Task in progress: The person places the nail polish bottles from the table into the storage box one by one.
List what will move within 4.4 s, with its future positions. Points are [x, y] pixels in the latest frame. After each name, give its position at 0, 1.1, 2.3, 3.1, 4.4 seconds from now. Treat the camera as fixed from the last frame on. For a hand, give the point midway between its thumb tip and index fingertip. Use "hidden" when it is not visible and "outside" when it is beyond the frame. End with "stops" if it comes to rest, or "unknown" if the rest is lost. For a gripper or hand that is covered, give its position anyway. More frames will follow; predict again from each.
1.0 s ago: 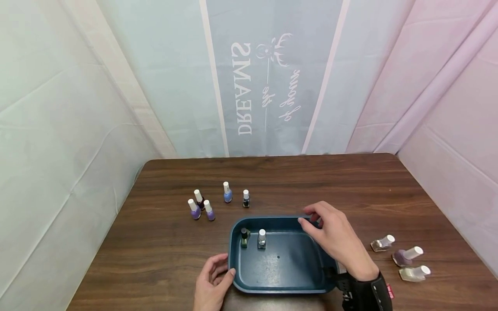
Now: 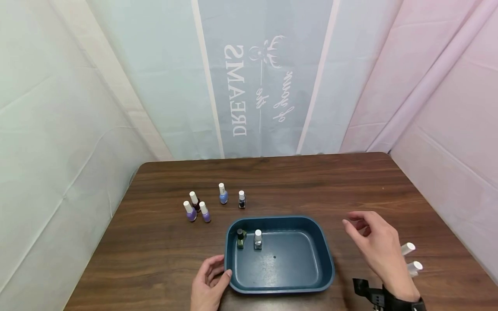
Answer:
right hand: [354, 222] [432, 244] [421, 268] stops

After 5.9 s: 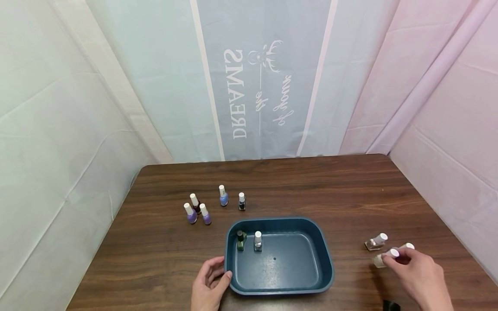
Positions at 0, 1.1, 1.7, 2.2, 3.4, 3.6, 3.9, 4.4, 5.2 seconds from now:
pale cream nail polish bottle with white cap: [385, 258] [364, 244] [351, 238] [342, 235] [314, 230] [308, 230] [302, 231] [292, 232] [284, 233]
right hand: [396, 260] [375, 244] [362, 240] [350, 238] [319, 232] [314, 233] [307, 232] [297, 233] [288, 235]

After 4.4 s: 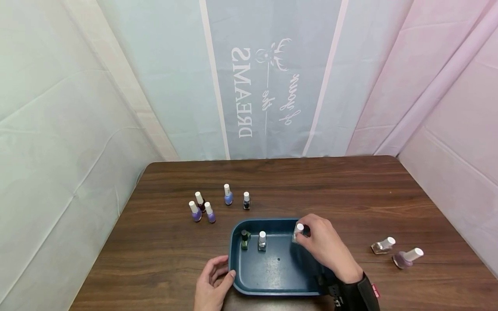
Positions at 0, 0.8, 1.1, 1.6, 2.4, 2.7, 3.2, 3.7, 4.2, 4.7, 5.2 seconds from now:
pale cream nail polish bottle with white cap: [297, 233] [289, 234] [286, 235] [283, 238] [283, 240] stops
right hand: [302, 234] [293, 236] [289, 237] [286, 239] [285, 241] [285, 242] [283, 242] [283, 241] [283, 242] [284, 240] [291, 233]

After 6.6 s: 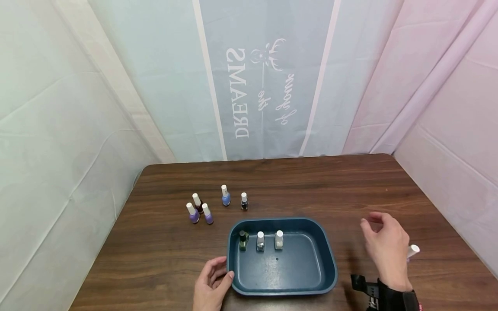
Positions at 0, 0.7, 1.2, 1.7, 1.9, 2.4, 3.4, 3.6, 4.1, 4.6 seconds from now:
right hand: [376, 220] [395, 231] [395, 232] [392, 238] [391, 240] [388, 241] [383, 248] [383, 248] [385, 245] [383, 241]

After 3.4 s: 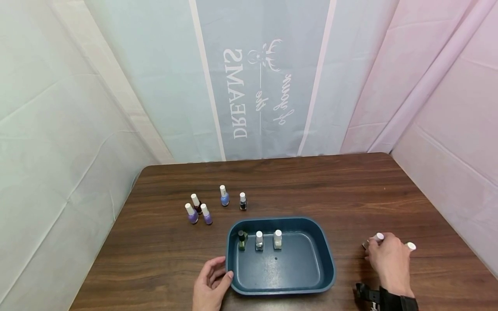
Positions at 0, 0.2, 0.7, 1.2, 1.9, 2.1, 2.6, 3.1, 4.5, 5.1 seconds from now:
clear brownish nail polish bottle with white cap: [373, 241] [373, 241] [372, 240] [370, 237] [365, 233] [364, 232] [357, 228] [352, 226] [330, 221] [315, 224]
right hand: [381, 246] [381, 246] [382, 243] [381, 239] [377, 236] [375, 234] [367, 230] [360, 226] [335, 219] [321, 221]

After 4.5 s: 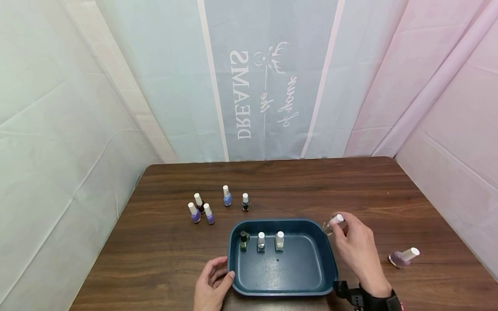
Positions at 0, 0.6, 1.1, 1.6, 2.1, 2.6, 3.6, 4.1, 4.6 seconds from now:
clear brownish nail polish bottle with white cap: [333, 224] [318, 226] [309, 229] [303, 231] [299, 233] [298, 235] [296, 238] stops
right hand: [338, 222] [323, 224] [312, 230] [306, 230] [302, 233] [301, 235] [299, 238] stops

